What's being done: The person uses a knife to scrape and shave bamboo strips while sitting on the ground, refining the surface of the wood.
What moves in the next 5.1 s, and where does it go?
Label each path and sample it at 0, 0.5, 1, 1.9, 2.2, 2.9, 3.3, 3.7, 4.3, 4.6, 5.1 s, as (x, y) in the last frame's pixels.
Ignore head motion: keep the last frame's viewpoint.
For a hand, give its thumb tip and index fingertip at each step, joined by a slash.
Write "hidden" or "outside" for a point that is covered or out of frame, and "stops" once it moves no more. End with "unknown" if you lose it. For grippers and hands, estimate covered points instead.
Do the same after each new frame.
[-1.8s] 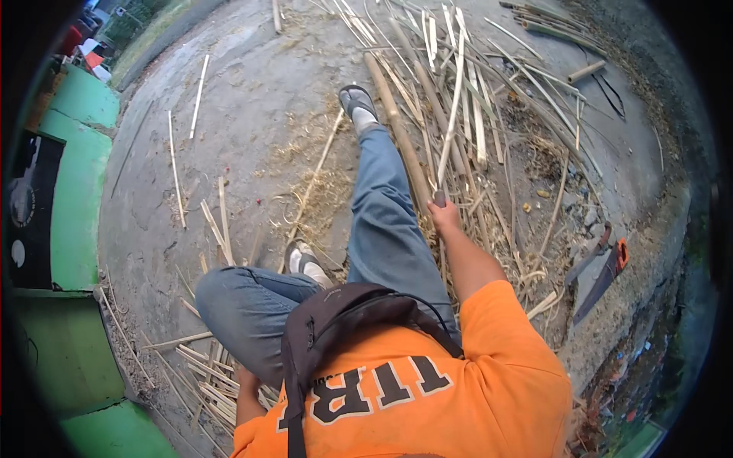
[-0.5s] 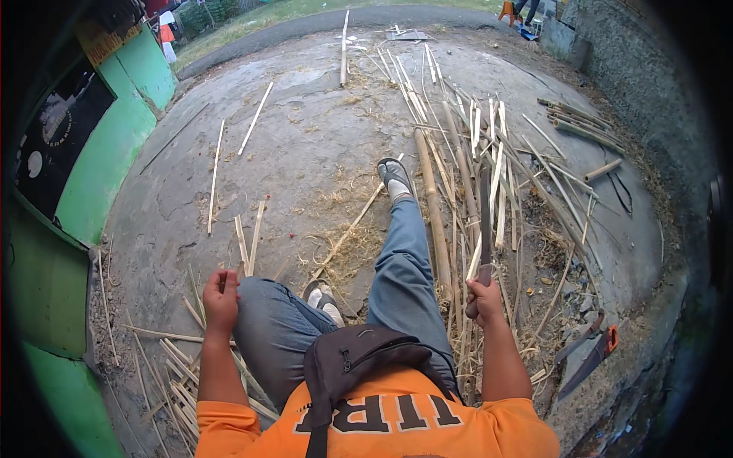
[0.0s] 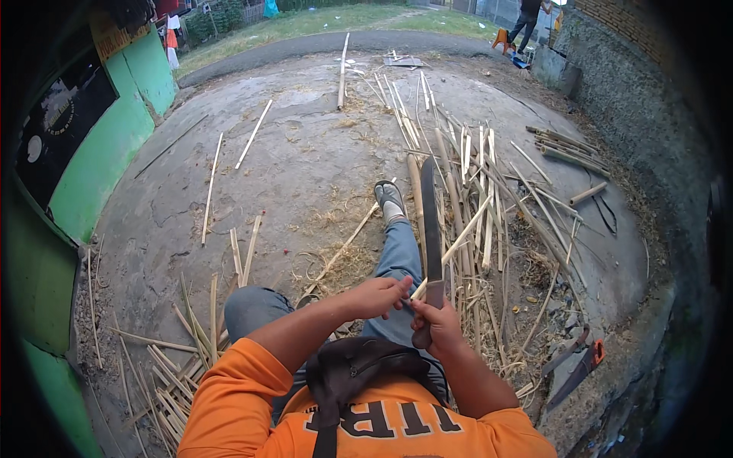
long machete knife: (432, 246) (435, 253) (428, 256) (461, 224) (449, 212) (442, 254) (462, 254) (467, 238) (354, 151) (305, 123) (301, 194)
long thin bamboo strip: (454, 246) (460, 251) (459, 251) (381, 286) (372, 310) (377, 315) (380, 307) (376, 306) (300, 248) (291, 220) (266, 216)
left hand: (412, 280)/(405, 296) (425, 301)/(416, 307) (422, 301)/(415, 305) (291, 365)/(297, 365) (275, 382)/(276, 378) (264, 372)/(268, 371) (256, 379)/(260, 376) (241, 394)/(243, 388) (233, 388)/(234, 387) (242, 381)/(245, 390) (241, 369)/(245, 380)
right hand: (416, 300)/(420, 299) (418, 307)/(421, 304) (424, 320)/(428, 315) (424, 260)/(428, 254) (414, 243)/(418, 239) (421, 282)/(427, 280) (436, 269)/(433, 270) (440, 249)/(436, 249) (328, 195)/(330, 187) (301, 183)/(305, 171) (332, 244)/(341, 238)

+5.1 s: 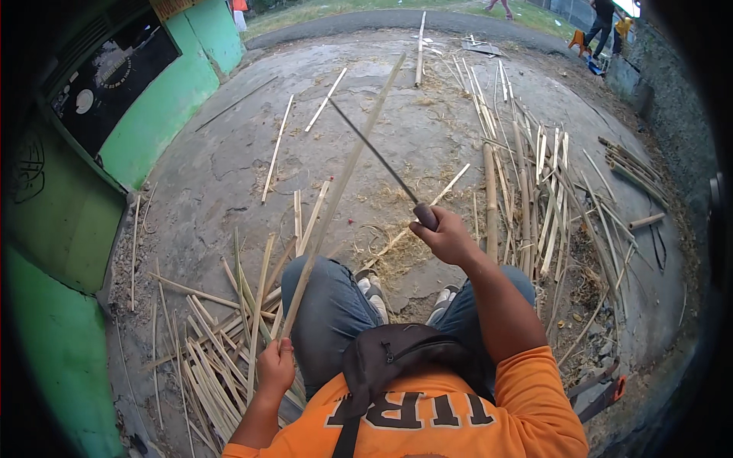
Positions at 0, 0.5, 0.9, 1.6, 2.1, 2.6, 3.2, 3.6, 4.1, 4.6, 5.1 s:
long machete knife: (387, 167) (323, 260) (331, 251) (331, 235) (330, 238) (331, 244) (342, 226) (347, 220) (354, 217) (360, 210) (359, 209)
long thin bamboo strip: (342, 183) (363, 201) (377, 200) (373, 216) (365, 228) (364, 230) (363, 230) (363, 229) (363, 232) (365, 235) (370, 231)
left hand: (287, 337)/(288, 348) (290, 338)/(284, 349) (286, 331)/(280, 346) (290, 340)/(284, 352) (289, 342)/(282, 354) (288, 341)/(280, 353) (289, 341)/(280, 353) (289, 342)/(278, 353) stops
right hand: (412, 224)/(422, 219) (388, 265)/(397, 258) (396, 258)/(402, 253) (397, 254)/(401, 252) (398, 257)/(401, 253) (399, 257)/(400, 253) (405, 246)/(405, 243) (409, 241)/(410, 238) (413, 241)/(413, 238) stops

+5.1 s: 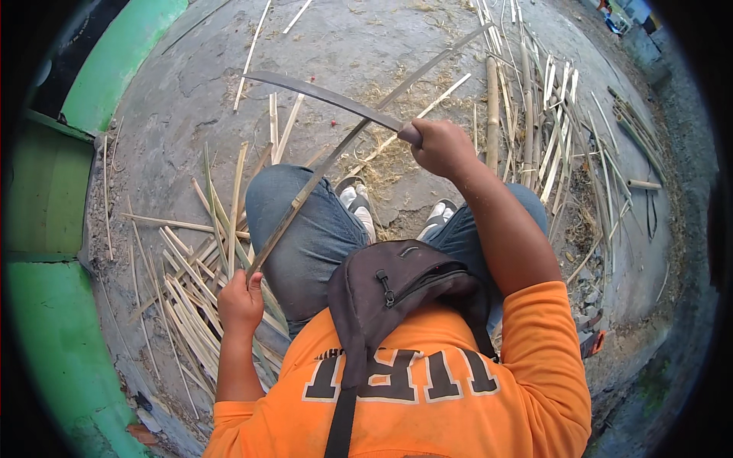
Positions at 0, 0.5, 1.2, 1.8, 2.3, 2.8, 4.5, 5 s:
long machete knife: (345, 103) (355, 87) (336, 83) (326, 108) (339, 102) (433, 34) (410, 32) (411, 36)
long thin bamboo strip: (357, 129) (360, 127) (363, 101) (356, 104) (354, 115) (382, 100) (392, 130) (396, 134)
right hand: (414, 139)/(415, 135) (427, 128)/(427, 125) (413, 128)/(427, 117) (394, 142)/(418, 135) (400, 138)/(423, 133) (419, 92)/(424, 97) (411, 109)/(414, 100) (412, 114)/(415, 106)

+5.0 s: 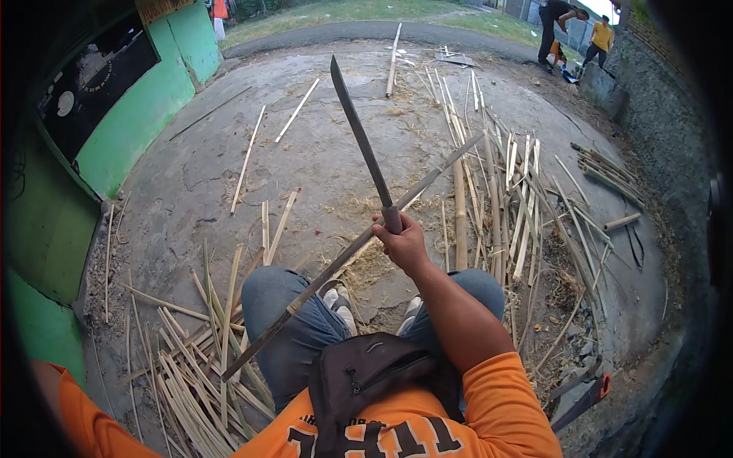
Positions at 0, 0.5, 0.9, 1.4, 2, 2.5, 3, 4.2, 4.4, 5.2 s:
long machete knife: (368, 155) (353, 154) (326, 159) (305, 168) (288, 260) (298, 238) (290, 247) (327, 196) (291, 245) (291, 253)
long thin bamboo strip: (361, 240) (353, 235) (353, 234) (348, 230) (326, 214) (325, 232) (325, 232) (323, 234) (326, 232) (326, 226)
right hand: (372, 223)/(375, 215) (367, 222)/(372, 213) (350, 235)/(354, 225) (338, 245)/(339, 232) (356, 254)/(362, 251) (366, 247)/(371, 245) (365, 251)/(368, 248) (383, 230)/(386, 229) (362, 252)/(368, 249) (361, 249)/(368, 244)

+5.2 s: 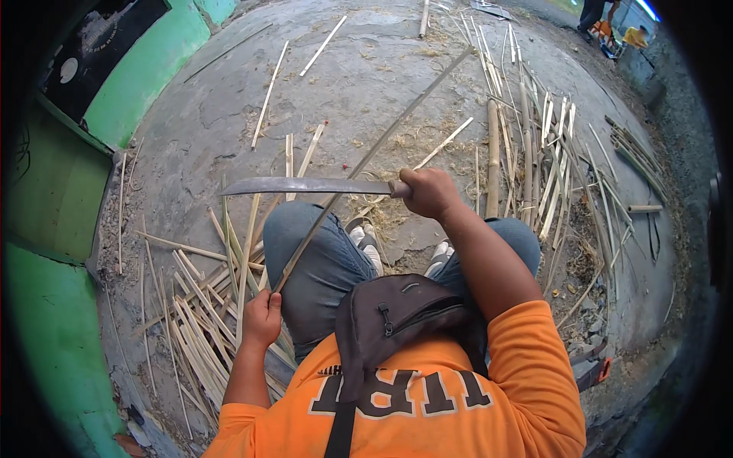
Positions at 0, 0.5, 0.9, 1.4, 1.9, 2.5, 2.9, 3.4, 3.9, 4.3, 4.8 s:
long machete knife: (325, 185) (333, 184) (319, 182) (317, 180) (316, 184) (315, 185) (381, 94) (414, 64) (391, 84) (350, 143) (321, 152)
long thin bamboo strip: (365, 159) (364, 162) (358, 149) (353, 151) (359, 151) (361, 146) (365, 144) (370, 148) (372, 142) (371, 136) (359, 127)
right hand: (401, 186)/(409, 182) (410, 182)/(416, 179) (390, 206)/(403, 194) (381, 210)/(401, 197) (382, 206)/(403, 194) (385, 201)/(408, 191) (429, 143)/(444, 145) (456, 105)/(474, 111) (443, 124)/(461, 125) (425, 164)/(442, 154) (395, 169)/(416, 158)

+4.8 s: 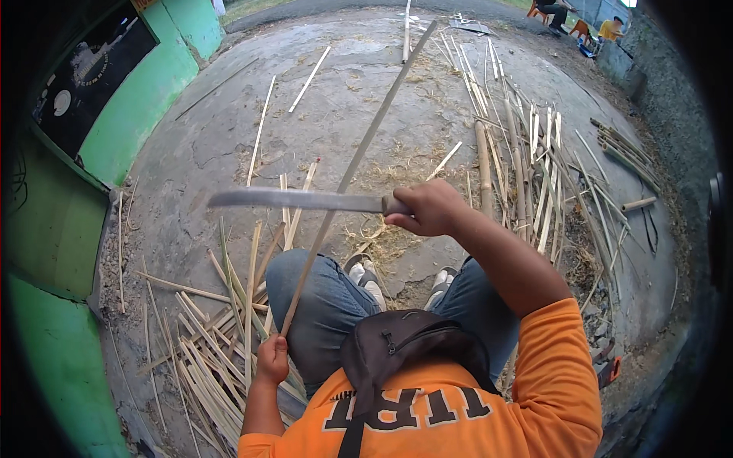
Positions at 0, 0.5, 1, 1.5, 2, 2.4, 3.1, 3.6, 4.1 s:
long machete knife: (317, 200) (352, 130) (376, 121) (398, 98) (428, 79) (354, 175) (349, 162) (353, 159) (367, 144)
long thin bamboo strip: (352, 168) (347, 175) (357, 181) (369, 184) (372, 184) (367, 177) (361, 185) (363, 186) (372, 193)
right hand: (390, 213)/(410, 199) (410, 166)/(429, 161) (429, 149)/(449, 150) (441, 135)/(455, 140) (460, 127)/(466, 129) (424, 196)/(441, 187) (413, 194)/(434, 188) (415, 195)/(434, 185) (418, 182)/(437, 177)

